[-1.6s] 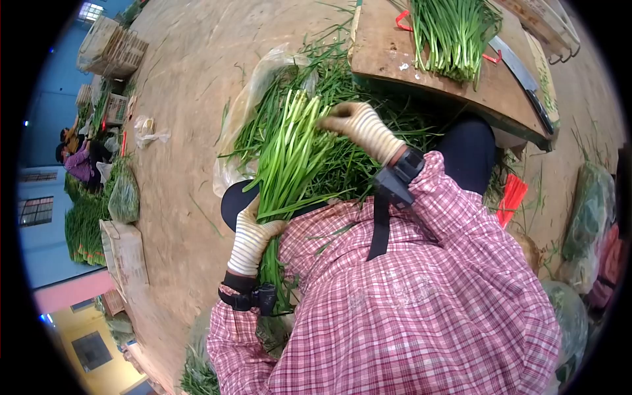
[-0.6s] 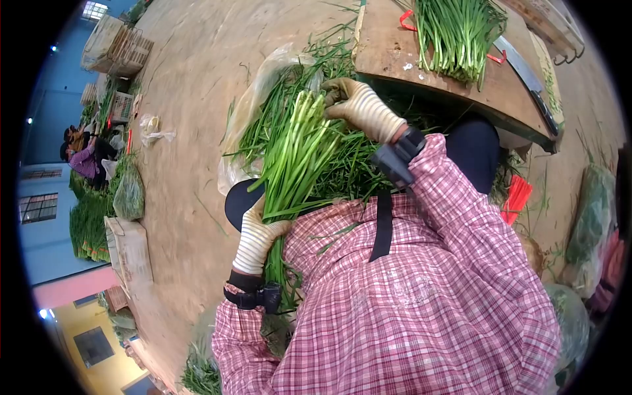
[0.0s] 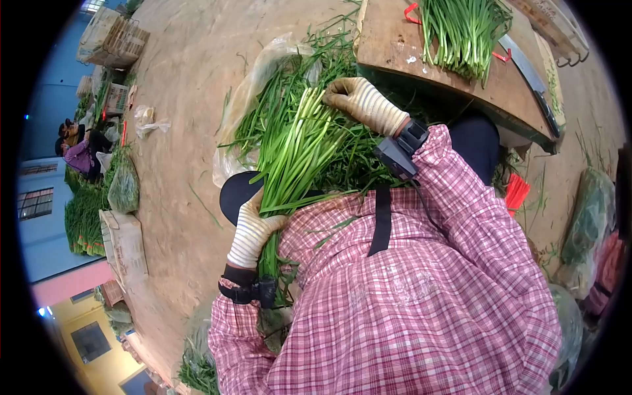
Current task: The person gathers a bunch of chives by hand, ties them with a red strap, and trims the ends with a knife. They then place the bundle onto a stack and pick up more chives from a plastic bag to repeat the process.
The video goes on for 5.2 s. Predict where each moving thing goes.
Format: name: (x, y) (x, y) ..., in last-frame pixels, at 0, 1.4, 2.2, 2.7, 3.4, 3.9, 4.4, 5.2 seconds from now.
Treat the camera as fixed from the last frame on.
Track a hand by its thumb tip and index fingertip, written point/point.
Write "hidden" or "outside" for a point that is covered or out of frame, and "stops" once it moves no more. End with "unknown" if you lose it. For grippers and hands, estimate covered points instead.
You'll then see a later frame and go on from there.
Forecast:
bunch of green chives: (294, 161) (295, 174) (294, 165) (238, 159) (257, 153) (288, 165) (282, 186) (261, 146)
left hand: (288, 215)/(283, 186) (288, 216)/(285, 186) (283, 227)/(280, 196) (239, 206)/(243, 200) (256, 215)/(251, 188) (275, 213)/(268, 171) (258, 224)/(257, 181) (254, 213)/(255, 181)
right hand: (327, 99)/(327, 98) (328, 132)/(336, 124) (333, 96)/(333, 95) (316, 175)/(324, 170) (336, 94)/(338, 76) (318, 122)/(321, 103) (305, 142)/(302, 130) (331, 127)/(311, 118)

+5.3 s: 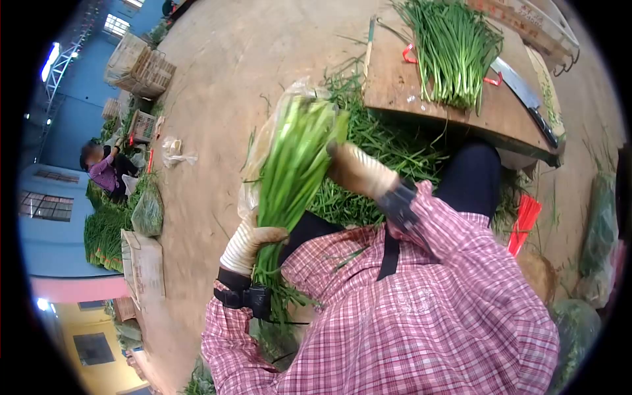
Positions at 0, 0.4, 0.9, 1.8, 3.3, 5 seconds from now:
bunch of green chives: (291, 173) (272, 73) (305, 168) outside (455, 49) hidden
left hand: (280, 228)/(282, 202) (247, 144)/(236, 109) (285, 174)/(330, 155) (386, 64)/(379, 41) (456, 22)/(425, 21) (443, 46)/(457, 31)
right hand: (331, 136)/(308, 133) outside (333, 250)/(307, 242) (343, 39)/outside (445, 53)/(456, 68) (447, 53)/(453, 47)

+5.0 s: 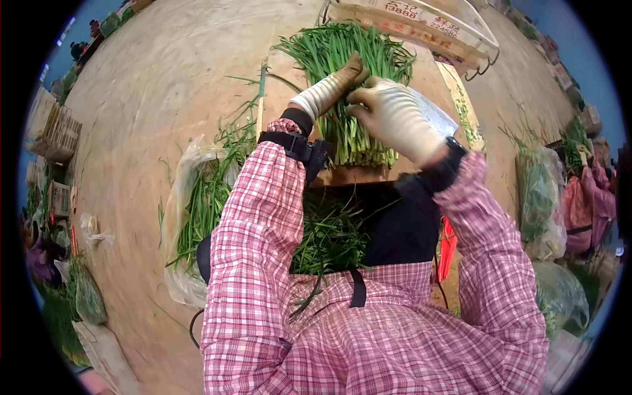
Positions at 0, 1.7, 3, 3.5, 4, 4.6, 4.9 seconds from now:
left hand: (346, 90)/(364, 68) (338, 67)/(359, 60) (332, 76)/(353, 65) (333, 77)/(354, 63) (357, 79)/(366, 60) (377, 90)/(365, 65) (342, 68)/(338, 50)
right hand: (355, 113)/(361, 102) (362, 134)/(371, 124) (355, 144)/(357, 137) (356, 147)/(360, 136) (371, 130)/(368, 120) (375, 131)/(377, 121) (384, 191)/(382, 183)

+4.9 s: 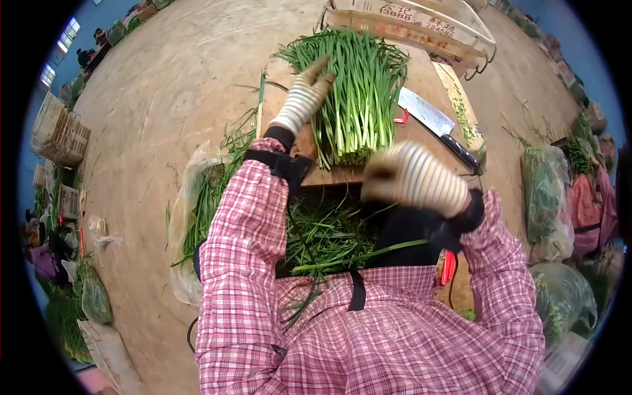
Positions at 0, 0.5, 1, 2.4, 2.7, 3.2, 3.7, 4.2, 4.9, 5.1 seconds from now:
small handful of chives: hidden hidden (363, 158) (360, 153) (365, 154) (354, 154) (348, 161) (343, 164) (356, 183) (357, 176)
left hand: (333, 72)/(329, 55) (345, 114)/(333, 102) (338, 111)/(330, 99) (350, 149)/(350, 158) (350, 156)/(349, 167) (351, 168)/(346, 167) (348, 163)/(348, 162) (342, 168)/(339, 161) (364, 188)/(359, 182) (367, 185)/(360, 184)
right hand: (371, 186)/(369, 178) (359, 100)/(356, 93) (471, 94)/(453, 85) (355, 184)/(358, 184) (366, 169)/(363, 178) (349, 189)/(365, 186) (363, 161)/(374, 165) (352, 230)/(359, 231) (367, 198)/(369, 196) (364, 210)/(366, 207)

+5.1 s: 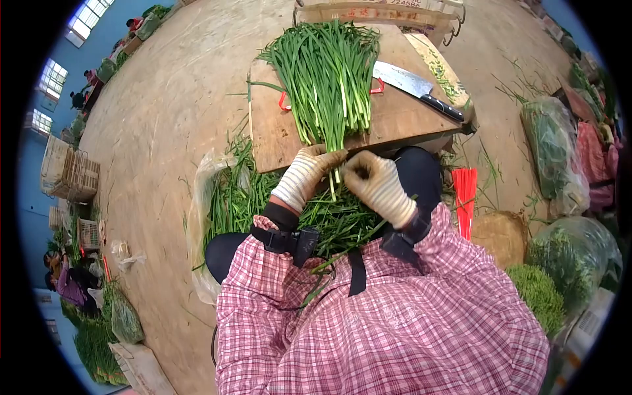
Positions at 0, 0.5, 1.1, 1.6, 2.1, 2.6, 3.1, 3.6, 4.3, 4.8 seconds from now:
small handful of chives: (333, 140) (250, 154) (275, 37) (329, 112) (232, 68) outside outside (310, 31) hidden hidden
left hand: (345, 148)/(342, 151) (229, 187)/(246, 178) (279, 46)/(290, 47) (333, 117)/(344, 122) (220, 82)/(241, 78) outside (289, 0)/(298, 6) (318, 55)/(323, 59) (302, 98)/(301, 101) (333, 122)/(325, 121)
right hand: (346, 171)/(349, 170) (359, 164)/(362, 164) (343, 125)/(345, 140) (339, 153)/(353, 157) (347, 176)/(344, 178) (354, 173)/(352, 176) (361, 100)/(347, 115) outside (347, 62)/(349, 59) (335, 84)/(343, 71)

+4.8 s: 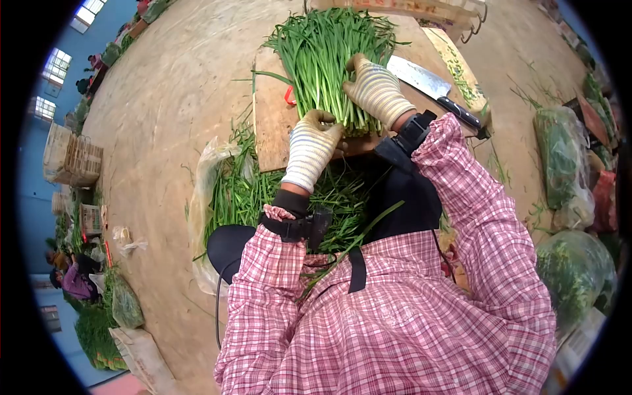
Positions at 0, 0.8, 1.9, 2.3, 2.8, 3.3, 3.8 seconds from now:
red strap: (289, 97) (289, 97) (289, 97) (289, 97) (289, 97) (289, 94) (338, 60)
single chive stalk: hidden (322, 140) (323, 151) (274, 131) hidden hidden hidden
left hand: (343, 123)/(334, 121) (329, 160)/(318, 164) (307, 177)/(305, 180) (278, 132)/(282, 114) (280, 57)/(275, 52) (290, 91)/(290, 91) (343, 62)/(342, 62)
right hand: (347, 80)/(356, 66) (333, 141)/(333, 137) (338, 152)/(356, 146) (308, 190)/(317, 180) (324, 104)/(332, 92) (395, 77)/(404, 76) (369, 50)/(371, 53)

